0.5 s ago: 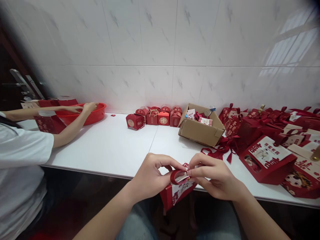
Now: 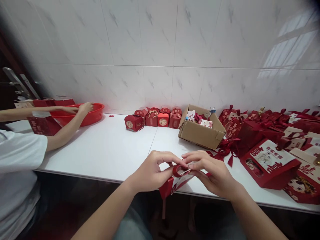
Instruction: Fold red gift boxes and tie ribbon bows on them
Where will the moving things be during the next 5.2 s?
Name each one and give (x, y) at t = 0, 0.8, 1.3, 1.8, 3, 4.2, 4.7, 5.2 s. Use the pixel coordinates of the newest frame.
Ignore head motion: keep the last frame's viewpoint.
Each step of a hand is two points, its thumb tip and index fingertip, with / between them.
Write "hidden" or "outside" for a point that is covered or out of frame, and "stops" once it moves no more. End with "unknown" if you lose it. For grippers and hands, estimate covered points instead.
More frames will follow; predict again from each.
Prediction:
red gift bag with white illustrated flap and strap: (177, 179) (175, 141) (175, 142) (175, 141) (175, 144) (216, 99) (219, 108) (222, 114)
left hand: (176, 167)/(189, 169) (174, 141)/(175, 140) (174, 145)/(175, 142) (174, 144)/(172, 137) (171, 138)/(173, 138) (159, 132)/(158, 132) (162, 133)/(157, 130) (161, 134)/(157, 130)
right hand: (194, 170)/(191, 173) (180, 142)/(177, 140) (180, 145)/(177, 141) (179, 145)/(176, 140) (177, 145)/(179, 138) (228, 94)/(226, 94) unknown

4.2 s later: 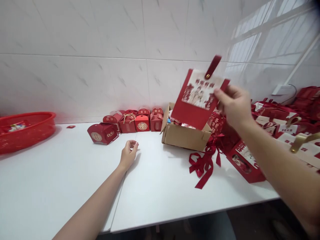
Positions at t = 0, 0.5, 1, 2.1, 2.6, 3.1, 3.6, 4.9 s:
red gift bag with white illustrated flap and strap: (200, 97) (203, 106) (205, 112) stops
open cardboard box of candy: (186, 133) (186, 133) (186, 133) (185, 125) (188, 126) stops
small red gift box with cord handles: (156, 123) (156, 123) (156, 123) (156, 123) (155, 124) (152, 133) (158, 154) (154, 162)
left hand: (138, 143)/(136, 143) (141, 144)/(136, 140) (141, 145)/(135, 140) (140, 147)/(137, 142) (142, 150)/(138, 143) (148, 150)/(145, 136) (151, 151)/(152, 137) (156, 189)/(153, 150)

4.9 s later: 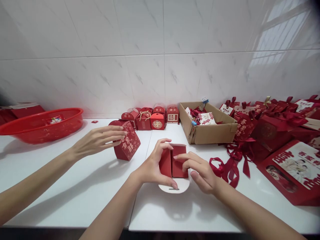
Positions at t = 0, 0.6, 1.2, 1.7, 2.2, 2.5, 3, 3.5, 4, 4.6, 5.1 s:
small red gift box with cord handles: (174, 163) (179, 169) (178, 163) (172, 152) (172, 148) (172, 147) (172, 146) (173, 147) (172, 151) (175, 155) (176, 157)
left hand: (176, 194)/(173, 150) (177, 207)/(176, 154) (178, 178)/(178, 150) (171, 164)/(169, 141) (166, 163)/(167, 141) (167, 163)/(167, 141) (166, 163)/(167, 142) (167, 164)/(167, 143) (165, 164)/(168, 140) (171, 172)/(169, 140) (173, 174)/(173, 142)
right hand: (193, 174)/(185, 176) (202, 175)/(192, 170) (197, 162)/(190, 153) (185, 157)/(177, 148) (189, 158)/(180, 151) (188, 158)/(179, 150) (187, 159)/(179, 150) (190, 159)/(182, 148) (188, 156)/(179, 151) (198, 155)/(199, 164) (200, 157)/(207, 169)

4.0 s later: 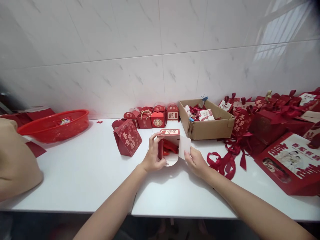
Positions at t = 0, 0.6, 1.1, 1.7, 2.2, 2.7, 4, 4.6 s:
small red gift box with cord handles: (170, 145) (172, 148) (171, 149) (172, 156) (175, 151) (171, 156) (175, 149) (173, 155)
left hand: (163, 157)/(165, 135) (167, 163)/(165, 135) (169, 164)/(169, 136) (164, 148)/(169, 138) (166, 160)/(169, 139) (158, 143)/(167, 137) (166, 154)/(171, 151) (170, 151)/(170, 138)
right hand: (185, 150)/(177, 146) (193, 148)/(194, 156) (195, 150)/(201, 160) (193, 144)/(188, 146) (193, 152)/(191, 154) (190, 145)/(187, 152) (184, 145)/(186, 138) (181, 149)/(178, 143)

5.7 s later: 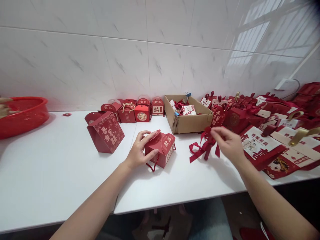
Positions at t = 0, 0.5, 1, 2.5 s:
red satin ribbon: (204, 144) (207, 108) (186, 131) (182, 139)
left hand: (156, 149)/(157, 133) (159, 152)/(156, 136) (153, 125)/(154, 129) (161, 141)/(160, 143)
right hand: (209, 138)/(206, 138) (217, 81)/(214, 80) (188, 109)/(187, 111) (171, 133)/(181, 134)

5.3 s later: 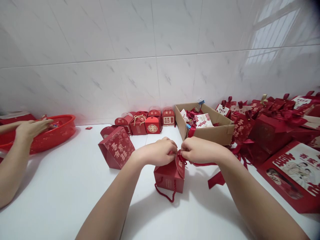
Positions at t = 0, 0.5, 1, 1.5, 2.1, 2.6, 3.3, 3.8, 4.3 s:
small red gift box with cord handles: (170, 173) (171, 174) (171, 173) (171, 172) (173, 172) (177, 169) (175, 173) (174, 175) (176, 178)
red satin ribbon: (199, 163) (201, 163) (200, 163) (190, 154) (195, 153) (195, 156) (195, 160) (188, 167) (188, 166)
left hand: (174, 156)/(173, 163) (175, 159)/(172, 163) (175, 155)/(175, 160) (174, 127)/(175, 133) (169, 171)/(170, 147) (178, 173)/(173, 147) (167, 155)/(158, 164) (163, 154)/(158, 165) (162, 154)/(157, 166)
right hand: (186, 156)/(193, 155) (188, 156)/(195, 158) (185, 155)/(192, 159) (174, 138)/(177, 147) (183, 125)/(180, 130) unknown

